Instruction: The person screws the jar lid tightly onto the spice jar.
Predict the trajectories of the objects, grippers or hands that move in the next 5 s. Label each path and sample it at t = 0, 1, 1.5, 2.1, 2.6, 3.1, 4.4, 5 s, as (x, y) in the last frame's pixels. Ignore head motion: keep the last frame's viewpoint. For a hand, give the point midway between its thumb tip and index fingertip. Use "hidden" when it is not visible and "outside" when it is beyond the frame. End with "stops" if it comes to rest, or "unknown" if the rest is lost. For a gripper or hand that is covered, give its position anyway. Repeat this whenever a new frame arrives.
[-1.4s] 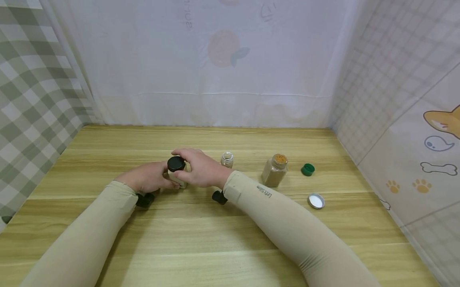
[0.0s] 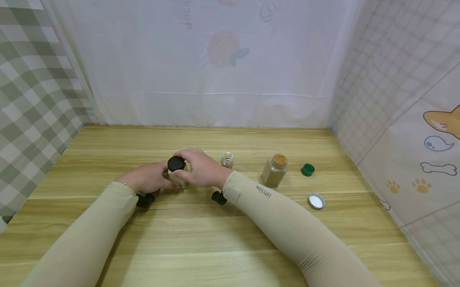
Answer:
right hand: (175, 167) (175, 167) (173, 166) (174, 165) (174, 167) (174, 166) (225, 126) (304, 136)

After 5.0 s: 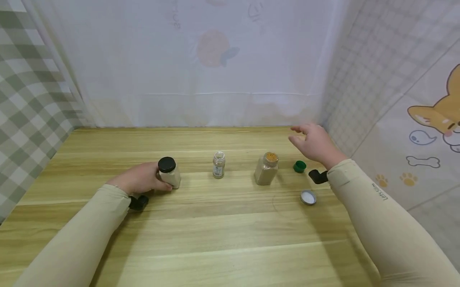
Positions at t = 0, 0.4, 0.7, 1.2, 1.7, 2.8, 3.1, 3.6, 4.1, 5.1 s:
left hand: (175, 185) (175, 185) (175, 184) (175, 181) (178, 135) (226, 159) (227, 162) (225, 164) (225, 166) (226, 169)
right hand: (295, 133) (301, 161) (303, 169) stops

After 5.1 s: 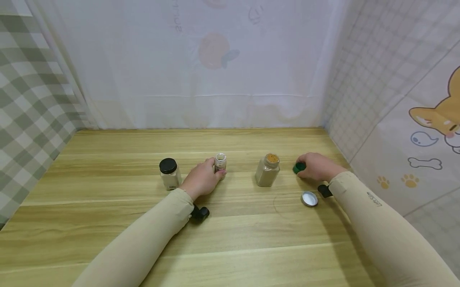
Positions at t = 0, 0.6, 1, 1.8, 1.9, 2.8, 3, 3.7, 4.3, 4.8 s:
green cap: (299, 167) (296, 158) (292, 147) (275, 139) (272, 139) (245, 145) (240, 148) (232, 154) (230, 157) (228, 157)
right hand: (303, 171) (298, 162) (294, 153) (277, 145) (275, 144) (250, 151) (246, 154) (241, 159) (238, 162) (235, 161)

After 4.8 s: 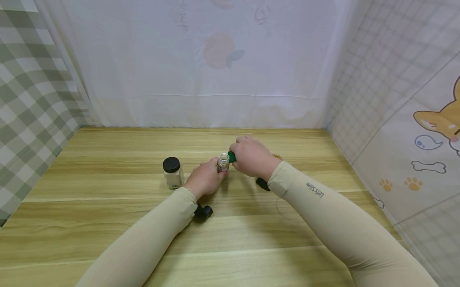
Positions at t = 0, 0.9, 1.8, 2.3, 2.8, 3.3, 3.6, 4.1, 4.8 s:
right hand: (238, 161) (233, 160) (230, 160) stops

